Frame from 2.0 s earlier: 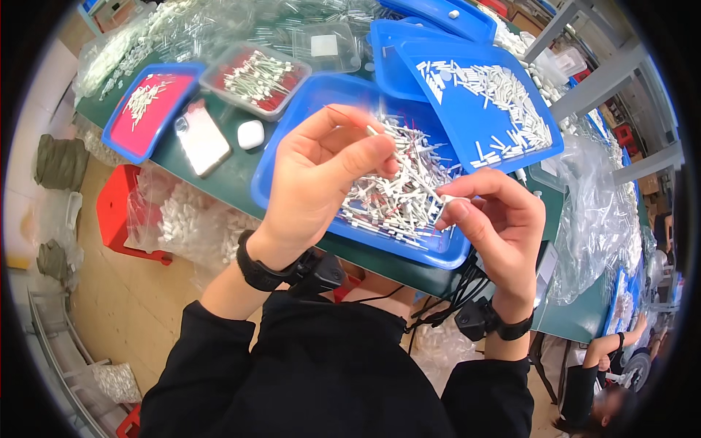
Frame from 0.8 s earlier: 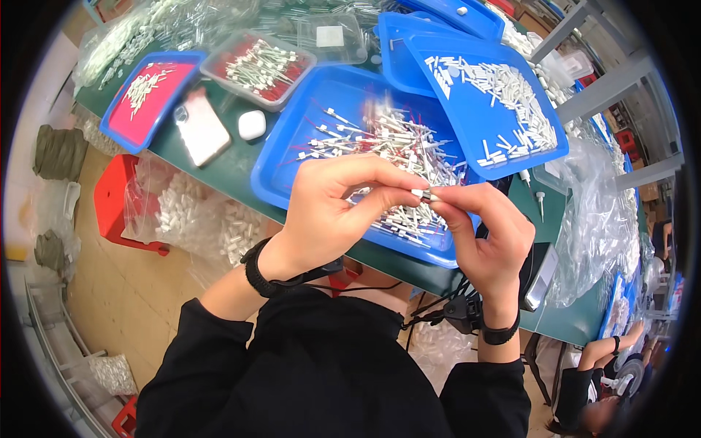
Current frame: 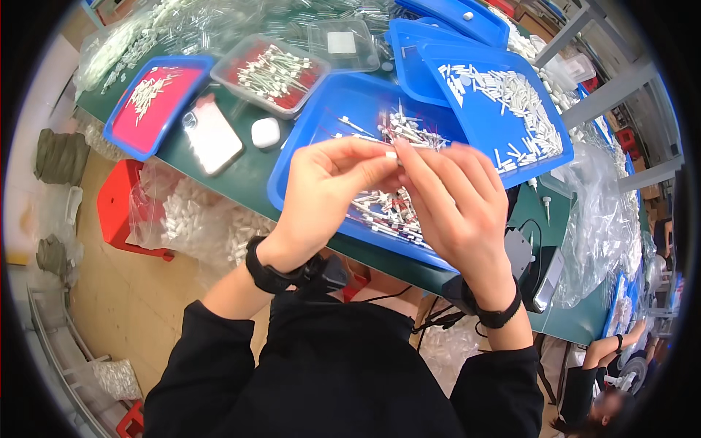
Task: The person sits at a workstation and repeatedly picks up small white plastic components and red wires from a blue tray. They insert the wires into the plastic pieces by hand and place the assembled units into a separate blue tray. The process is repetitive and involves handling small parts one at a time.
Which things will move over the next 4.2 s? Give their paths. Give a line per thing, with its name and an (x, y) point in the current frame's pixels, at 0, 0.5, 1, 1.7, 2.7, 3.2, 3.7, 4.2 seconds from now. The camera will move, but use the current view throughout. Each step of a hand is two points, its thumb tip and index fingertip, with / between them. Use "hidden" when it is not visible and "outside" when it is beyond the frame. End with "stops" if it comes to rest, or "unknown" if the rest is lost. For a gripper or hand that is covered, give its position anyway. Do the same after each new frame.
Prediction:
white stem with red wire: hidden hidden hidden (406, 178) (435, 235) (428, 225) (428, 238) (409, 167)
small white plastic sleeve: hidden hidden (509, 146) hidden (446, 236) (442, 230) (440, 237) hidden
left hand: (388, 160)/(396, 153) (300, 60)/(307, 47) (295, 48)/(302, 38) (375, 146)/(376, 160) (428, 242)/(418, 220) (408, 221)/(418, 214) (408, 229)/(419, 225) (390, 175)/(392, 154)
right hand: (411, 183)/(406, 146) (505, 133)/(507, 110) (509, 155)/(508, 137) (512, 139)/(513, 123) (455, 239)/(453, 219) (452, 237)/(457, 229) (445, 246)/(450, 232) (423, 180)/(429, 172)

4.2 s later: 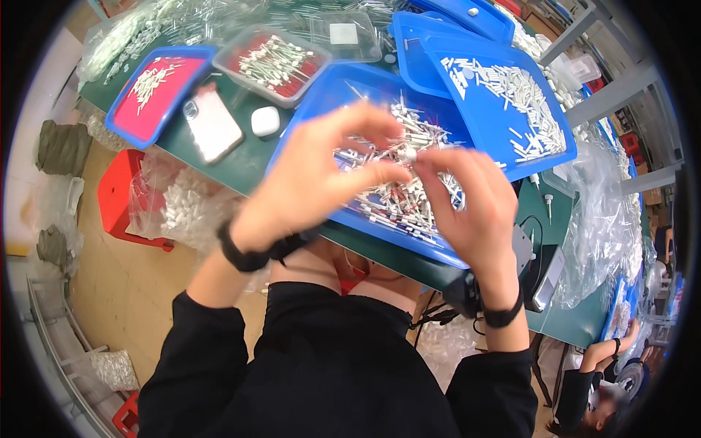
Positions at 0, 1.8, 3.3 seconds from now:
white stem with red wire: hidden (271, 38) (426, 194)
small white plastic sleeve: hidden (513, 109) (454, 203)
left hand: (388, 163)/(391, 141) (266, 33)/(269, 24) (407, 198)/(420, 177)
right hand: (422, 169)/(428, 160) (518, 121)/(515, 107) (459, 214)/(459, 207)

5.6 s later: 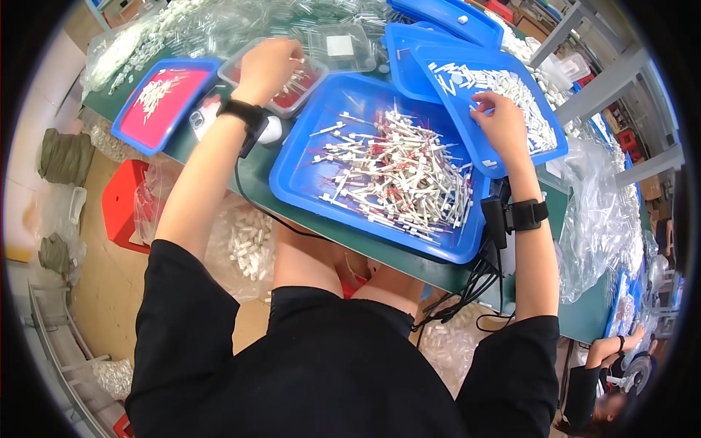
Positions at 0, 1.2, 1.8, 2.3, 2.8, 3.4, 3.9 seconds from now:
white stem with red wire: hidden (412, 155) (432, 182) (441, 206) (432, 214) hidden hidden
small white plastic sleeve: (474, 106) (470, 179) (468, 203) (451, 209) hidden hidden hidden
left hand: (296, 61)/(300, 53) (419, 168)/(410, 143) (434, 194)/(427, 169) (430, 209)/(433, 191) (428, 222)/(426, 204) (292, 66)/(297, 61) (292, 60)/(295, 58)
right hand: (477, 112)/(475, 101) (471, 187)/(464, 173) (474, 213)/(470, 200) (456, 212)/(464, 208) (442, 235)/(444, 210) (441, 118)/(453, 106) (477, 119)/(473, 110)

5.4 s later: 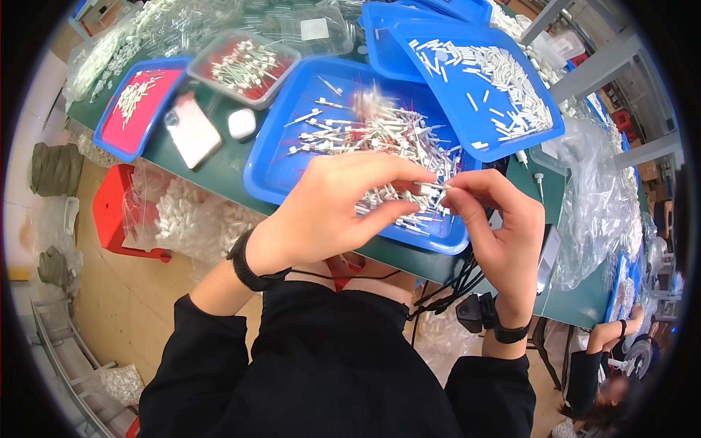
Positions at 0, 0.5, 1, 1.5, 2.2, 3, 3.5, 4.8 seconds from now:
small white plastic sleeve: (444, 187) (426, 199) hidden hidden hidden hidden hidden hidden
white stem with red wire: hidden hidden hidden hidden (247, 33) (375, 163) (394, 177) (404, 199)
small white plastic sleeve: hidden hidden hidden hidden (481, 128) (463, 162) (447, 199) (416, 199)
left hand: (405, 198)/(428, 177) (395, 194)/(405, 184) (287, 82)/(288, 65) (266, 62)/(272, 59) (226, 12)/(237, 9) (345, 153)/(371, 140) (360, 165)/(371, 150) (394, 202)/(394, 192)
right hand: (451, 196)/(454, 188) (425, 201)/(426, 174) (476, 98)/(485, 77) (477, 121)/(481, 110) (484, 130)/(487, 128) (469, 175)/(461, 154) (457, 212)/(451, 195) (434, 202)/(434, 197)

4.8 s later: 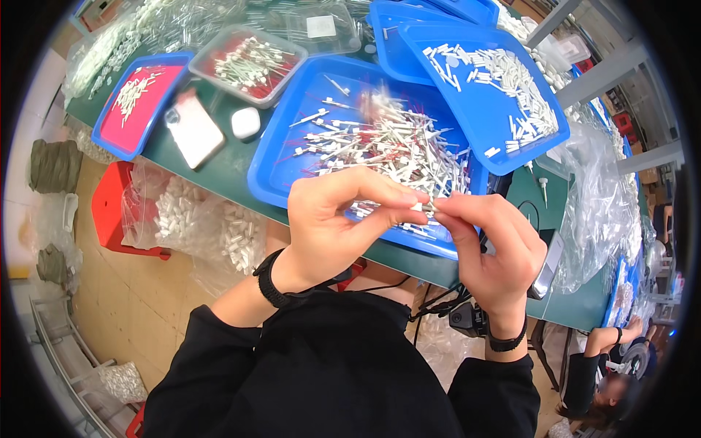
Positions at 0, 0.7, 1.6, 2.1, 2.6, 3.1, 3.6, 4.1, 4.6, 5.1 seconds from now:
white stem with red wire: (419, 207) (418, 224) hidden hidden hidden hidden hidden hidden hidden hidden
small white plastic sleeve: (432, 207) (429, 225) hidden hidden hidden hidden hidden hidden hidden hidden
white stem with red wire: hidden hidden hidden hidden hidden (423, 186) (439, 192) (423, 202) (397, 164) hidden
small white plastic sleeve: hidden hidden hidden hidden (471, 89) (464, 184) (467, 193) (440, 204) hidden hidden
left hand: (409, 209)/(410, 200) (400, 222)/(404, 219) (283, 55)/(283, 46) (246, 52)/(252, 49) (263, 43)/(274, 35) (373, 188)/(399, 174) (389, 189)/(425, 180) (402, 197)/(420, 187) (387, 167)/(400, 151) (267, 59)/(274, 48)
right hand: (449, 210)/(450, 206) (438, 226)/(443, 218) (404, 111)/(412, 94) (465, 105)/(462, 87) (475, 94)/(478, 93) (468, 192)/(462, 171) (472, 205)/(469, 187) (445, 209)/(453, 201) (413, 190)/(420, 159) (468, 105)/(459, 83)

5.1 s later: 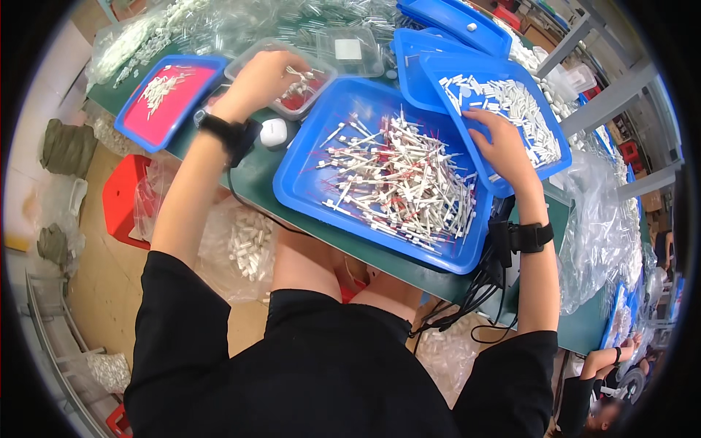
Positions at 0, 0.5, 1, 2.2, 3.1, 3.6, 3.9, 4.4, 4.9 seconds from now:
white stem with red wire: hidden hidden (317, 75) (436, 232) hidden hidden hidden hidden hidden
small white plastic sleeve: hidden hidden (492, 128) (441, 233) hidden hidden hidden hidden hidden
white stem with red wire: hidden hidden hidden hidden hidden hidden hidden (291, 65) (300, 44)
small white plastic sleeve: hidden hidden hidden hidden hidden hidden (476, 120) (505, 128) (508, 146)
left hand: (295, 75)/(302, 66) (303, 84)/(305, 78) (288, 60)/(289, 76) (418, 230)/(432, 218) (299, 82)/(304, 71) (282, 74)/(293, 70) (283, 69)/(286, 66) (284, 68)/(293, 59) (282, 52)/(290, 44)
right hand: (476, 131)/(468, 110) (462, 119)/(456, 106) (497, 138)/(498, 126) (436, 238)/(449, 227) (489, 129)/(493, 106) (468, 118)/(464, 102) (482, 127)/(475, 112) (508, 138)/(507, 121) (514, 154)/(511, 141)

